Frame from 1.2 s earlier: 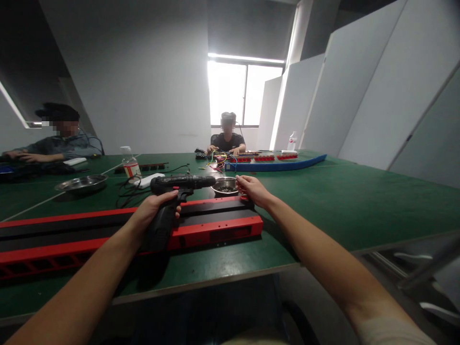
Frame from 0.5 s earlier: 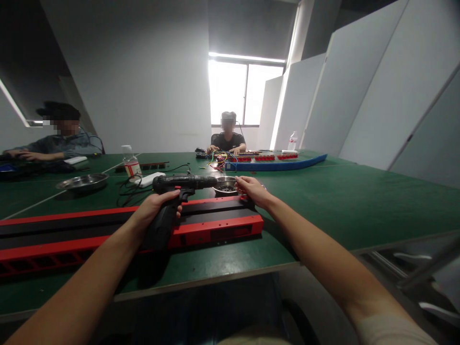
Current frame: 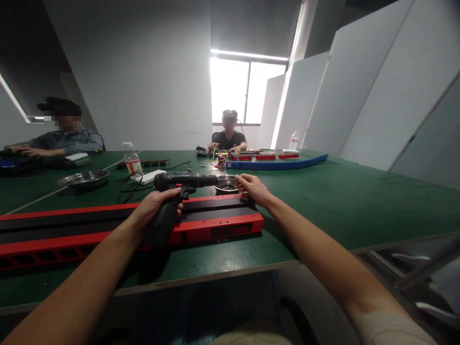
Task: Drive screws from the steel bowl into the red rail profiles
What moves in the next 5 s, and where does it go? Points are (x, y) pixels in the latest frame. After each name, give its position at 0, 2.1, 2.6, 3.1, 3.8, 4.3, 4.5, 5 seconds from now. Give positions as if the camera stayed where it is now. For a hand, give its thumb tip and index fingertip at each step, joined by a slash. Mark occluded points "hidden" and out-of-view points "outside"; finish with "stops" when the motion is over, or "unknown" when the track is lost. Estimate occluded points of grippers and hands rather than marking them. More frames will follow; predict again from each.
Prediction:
black cordless drill: (176, 191) (144, 172) (179, 175) (194, 163) (206, 159) (237, 152) stops
small screw: (236, 176) (216, 216) (239, 216) (234, 216) (235, 217) stops
left hand: (183, 193)/(184, 199) (158, 172)/(158, 164) (197, 173)/(189, 175) (217, 165)/(202, 167) (226, 164)/(211, 168) (242, 167)/(223, 145) (237, 165)/(216, 147) (229, 162)/(214, 147)
right hand: (236, 176)/(237, 185) (256, 211)/(253, 208) (268, 210)/(267, 210) stops

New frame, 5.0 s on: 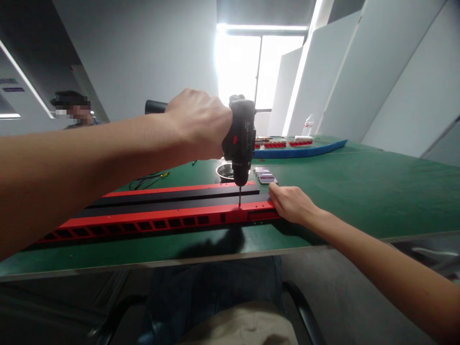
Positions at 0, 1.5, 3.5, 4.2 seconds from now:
black cordless drill: (237, 134) hidden (174, 176) (172, 176)
long red and black rail profile: (124, 215) (126, 212) (111, 215) (111, 215)
right hand: (271, 197)/(272, 197) (251, 198)/(250, 195) unknown

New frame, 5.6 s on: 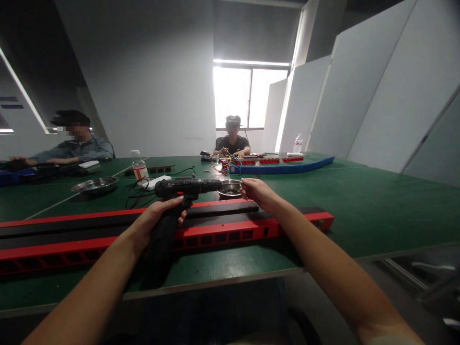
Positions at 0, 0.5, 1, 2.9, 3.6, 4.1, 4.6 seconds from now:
black cordless drill: (177, 196) (178, 196) (178, 196) hidden (218, 160) (186, 168) (151, 176)
long red and black rail profile: (108, 238) (108, 238) (108, 238) (108, 238) (108, 238) (108, 238) (141, 234)
small screw: (241, 181) (241, 180) (241, 181) hidden (221, 229) (221, 223) hidden
right hand: (239, 180)/(243, 187) (240, 180)/(244, 187) (239, 181)/(242, 188) (222, 208)/(222, 211) (224, 206)/(223, 208) (234, 220)/(229, 217) (244, 218)/(240, 214)

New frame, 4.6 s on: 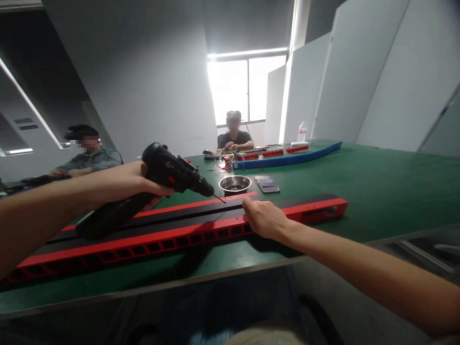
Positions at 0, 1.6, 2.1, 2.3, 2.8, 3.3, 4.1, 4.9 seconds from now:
black cordless drill: (157, 179) (177, 194) (179, 194) (181, 193) stops
long red and black rail profile: (155, 233) (136, 233) stops
small screw: hidden hidden hidden hidden (230, 178) (244, 190) (240, 188) (244, 178)
left hand: (167, 189)/(170, 182) (185, 193)/(193, 198) (185, 193)/(194, 197) (186, 195)/(194, 199) (186, 195)/(195, 200) (191, 199)/(196, 204) stops
right hand: (249, 211)/(246, 208) (241, 185)/(244, 184) unknown

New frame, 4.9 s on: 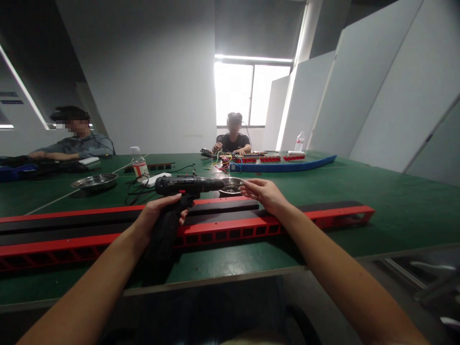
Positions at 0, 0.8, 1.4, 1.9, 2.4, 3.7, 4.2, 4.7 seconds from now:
black cordless drill: (176, 194) (176, 194) (168, 191) (133, 200) (144, 183) (209, 157) hidden hidden
long red and black rail profile: (126, 230) (126, 230) (126, 230) (126, 230) (126, 230) (126, 230) (126, 230) (164, 225)
small screw: (241, 181) (244, 181) (242, 184) (216, 222) (216, 223) (215, 225) (215, 224) hidden
left hand: (182, 199)/(189, 204) (183, 199)/(188, 205) (174, 195)/(182, 197) (137, 211)/(145, 189) (158, 180)/(159, 171) (203, 167)/(187, 154) unknown
right hand: (243, 183)/(242, 183) (243, 183)/(242, 185) (241, 185)/(242, 188) (231, 205)/(229, 206) (232, 206)/(230, 207) (231, 205)/(231, 207) (230, 216)/(227, 208) (247, 213)/(245, 208)

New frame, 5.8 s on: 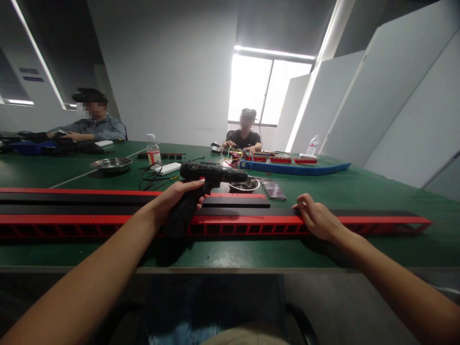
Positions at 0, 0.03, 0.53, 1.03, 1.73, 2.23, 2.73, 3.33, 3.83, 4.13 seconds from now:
small screw: hidden hidden hidden hidden (240, 174) (256, 166) (257, 174) stops
right hand: (299, 206)/(298, 207) (299, 206)/(298, 206) (251, 180)/(255, 183) (243, 190)/(232, 185) (237, 178)/(239, 178) (256, 166)/(256, 175) (258, 175)/(260, 175) (259, 177)/(261, 176) stops

